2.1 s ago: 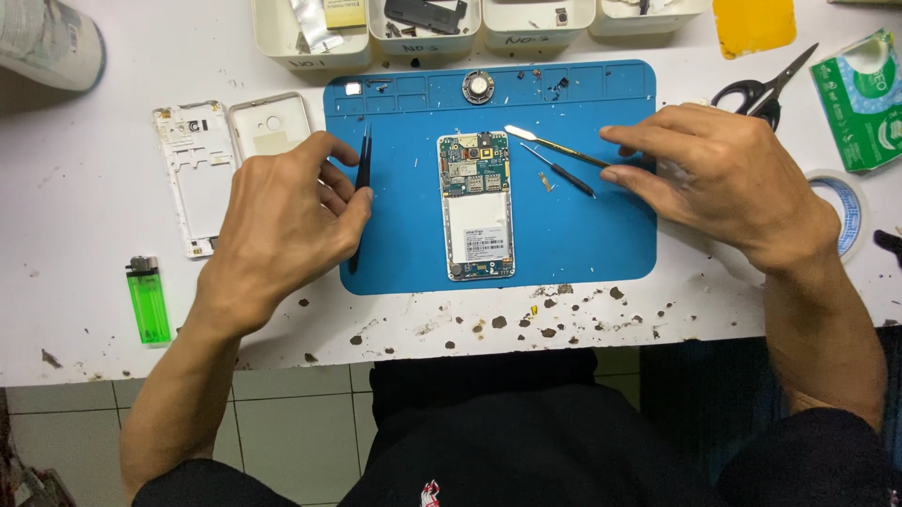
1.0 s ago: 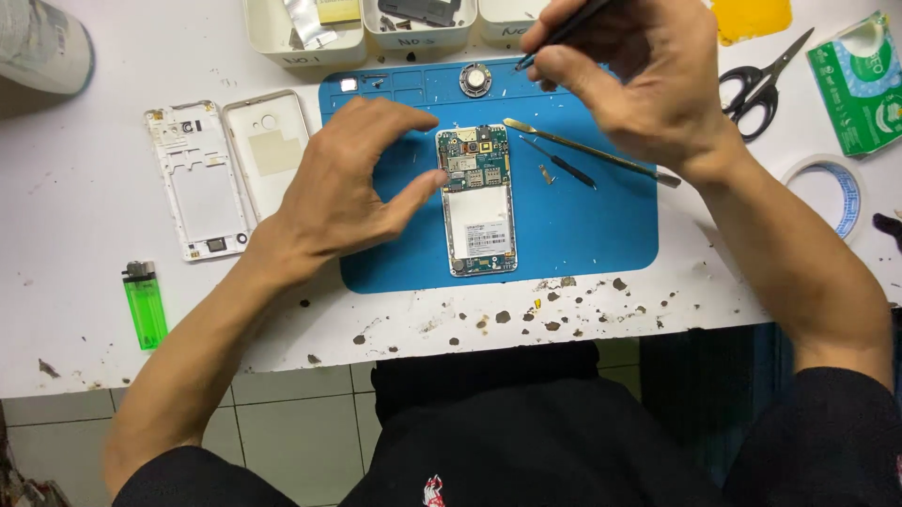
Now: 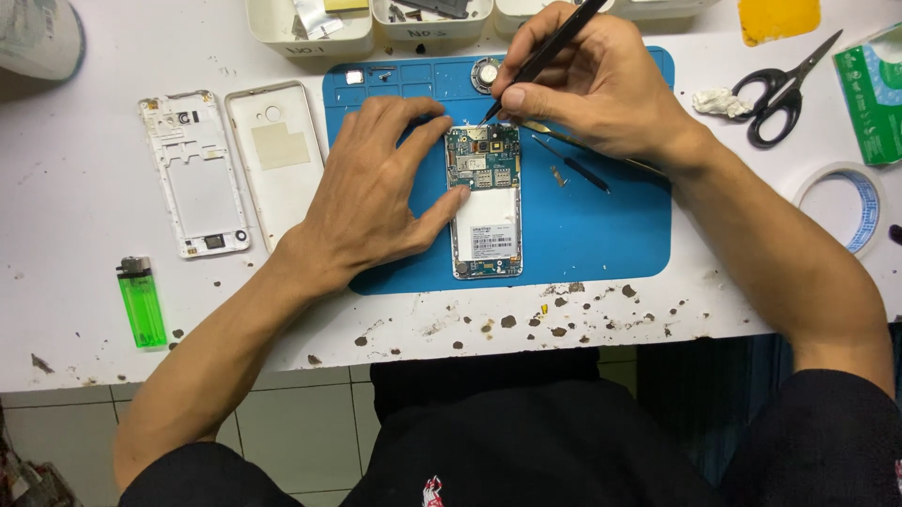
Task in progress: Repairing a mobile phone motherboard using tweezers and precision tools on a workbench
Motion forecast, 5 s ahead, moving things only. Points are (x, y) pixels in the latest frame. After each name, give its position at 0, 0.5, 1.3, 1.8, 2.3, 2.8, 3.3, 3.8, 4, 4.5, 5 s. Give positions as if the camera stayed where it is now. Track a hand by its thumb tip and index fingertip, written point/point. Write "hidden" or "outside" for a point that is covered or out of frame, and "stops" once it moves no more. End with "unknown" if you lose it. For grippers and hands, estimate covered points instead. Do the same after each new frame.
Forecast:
black tweezers: (550, 51) (666, 63) (627, 145) (664, 131) (618, 143) (614, 142) (612, 141) (611, 133) (611, 132) (612, 129) (613, 160)
opened phone with exposed motherboard: (483, 201) (488, 202) (476, 201) (468, 190) stops
left hand: (465, 191)/(446, 117) (538, 213)/(460, 137) (478, 230)/(484, 167) (472, 228)/(490, 182) (470, 227)/(483, 177) stops
right hand: (504, 100)/(508, 67) (610, 108)/(587, 106) (601, 152)/(613, 142) (623, 127)/(575, 150) (552, 170)/(555, 152) (550, 169)/(551, 149) (547, 168)/(547, 151) (547, 161)/(549, 149) (546, 161)/(548, 151) (549, 163)/(553, 143) (547, 180)/(548, 163)

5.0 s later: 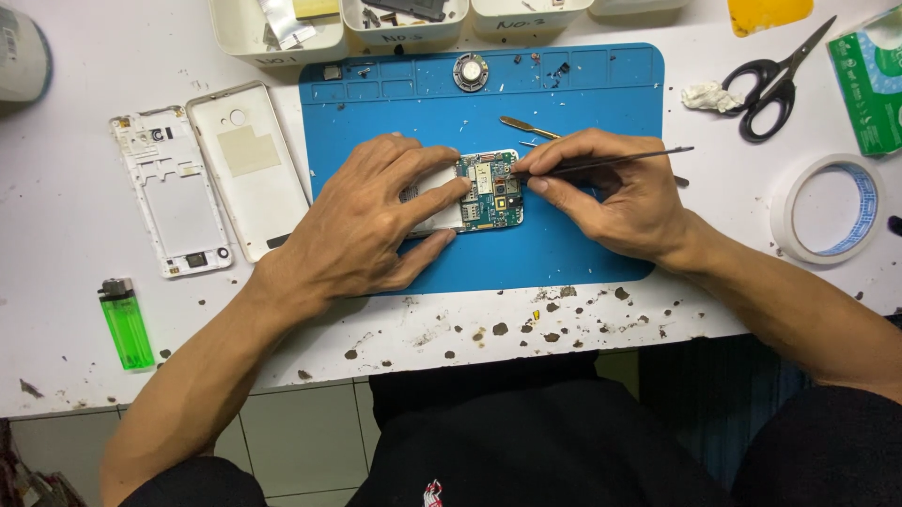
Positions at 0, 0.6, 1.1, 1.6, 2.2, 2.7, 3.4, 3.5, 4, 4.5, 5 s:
black tweezers: (598, 162) (583, 217) (598, 186) (597, 180) (596, 184) (570, 240) (599, 172) stops
right hand: (531, 184)/(531, 168) (546, 212)/(523, 199) (536, 184)/(534, 183) (526, 192)/(530, 181) (530, 194)/(528, 188) (541, 227)/(527, 212) (531, 189)/(534, 168) stops

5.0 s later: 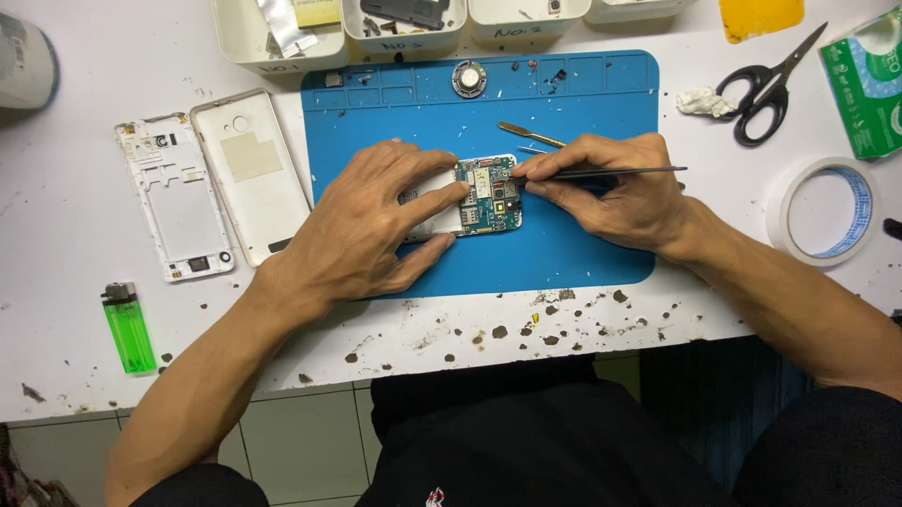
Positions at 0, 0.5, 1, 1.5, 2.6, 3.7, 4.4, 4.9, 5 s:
black tweezers: (596, 173) (594, 174) (601, 167) (603, 165) (632, 132) (602, 174) (601, 171) (598, 151) (598, 152)
left hand: (453, 238)/(465, 185) (453, 241)/(462, 185) (451, 247)/(446, 188) (391, 154)/(352, 173) (418, 228)/(405, 143) (426, 248)/(429, 178) stops
right hand: (529, 191)/(531, 173) (530, 196)/(530, 175) (534, 191)/(533, 167) (540, 182)/(533, 163) (576, 157)/(578, 130) (557, 182)/(558, 169) (554, 178)/(557, 168) (556, 163)/(551, 155) (554, 165)/(550, 157)

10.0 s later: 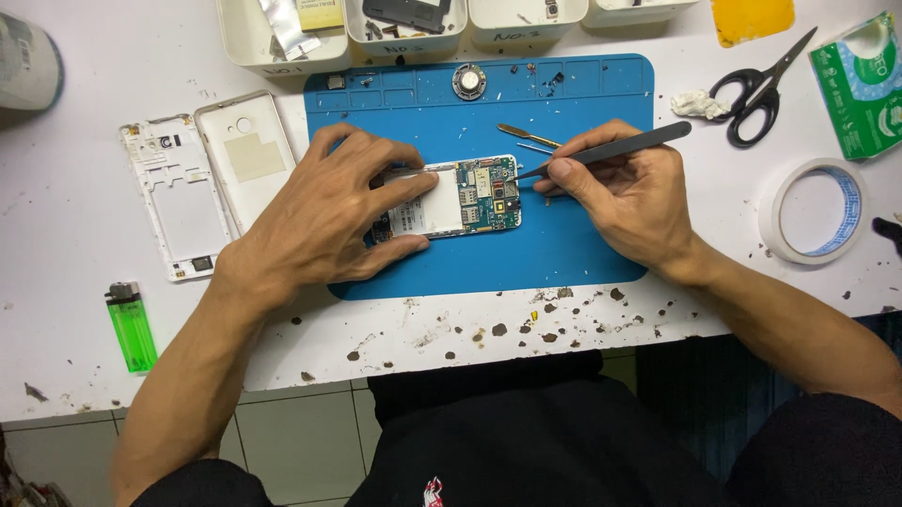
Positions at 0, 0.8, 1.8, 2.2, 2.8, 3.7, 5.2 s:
black tweezers: (599, 154) (595, 151) (597, 160) (596, 162) (599, 159) (596, 192) (485, 168)
opened phone with exposed motherboard: (445, 197) (445, 197) (445, 197) (444, 197) (445, 198) (452, 224) (470, 215)
left hand: (429, 244)/(434, 177) (429, 242)/(433, 178) (430, 243)/(432, 178) (429, 244)/(433, 179) (430, 241)/(432, 176) (440, 206)/(441, 196) (414, 225)/(407, 207)
right hand: (552, 166)/(555, 158) (551, 161)/(553, 159) (552, 174)/(563, 166) (553, 177)/(562, 168) (555, 174)/(561, 158) (541, 204)/(538, 165) (468, 200)/(445, 160)

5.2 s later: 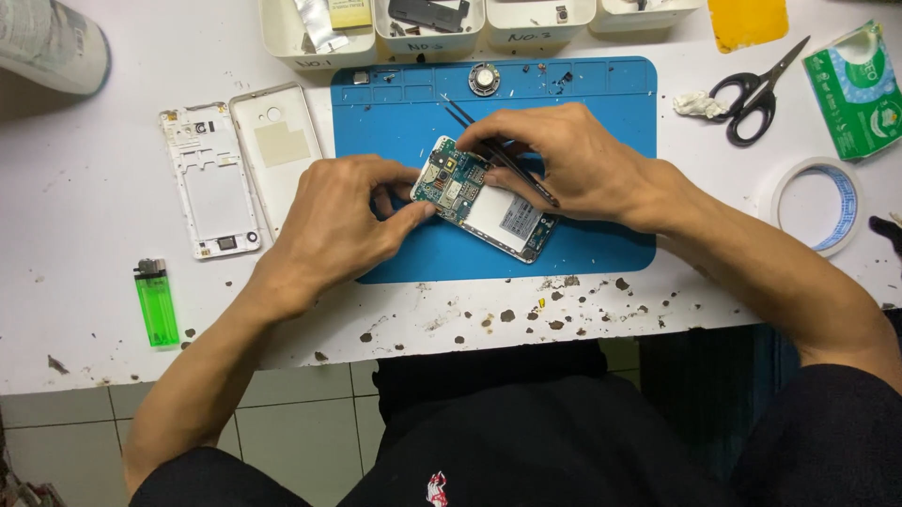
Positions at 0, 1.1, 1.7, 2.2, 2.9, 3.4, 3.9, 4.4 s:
black tweezers: (500, 152) (546, 157) (540, 201) (526, 208) (526, 214) (522, 218) (526, 203) (525, 216)
left hand: (430, 207)/(424, 192) (430, 216)/(424, 181) (446, 193)/(448, 161) (439, 180)/(449, 161) stops
right hand: (483, 184)/(463, 143) (551, 174)/(501, 118) (500, 209)/(494, 190) (496, 216)/(485, 200) (498, 221)/(486, 202) (508, 221)/(482, 205) (493, 213)/(482, 197) (496, 223)/(483, 204)

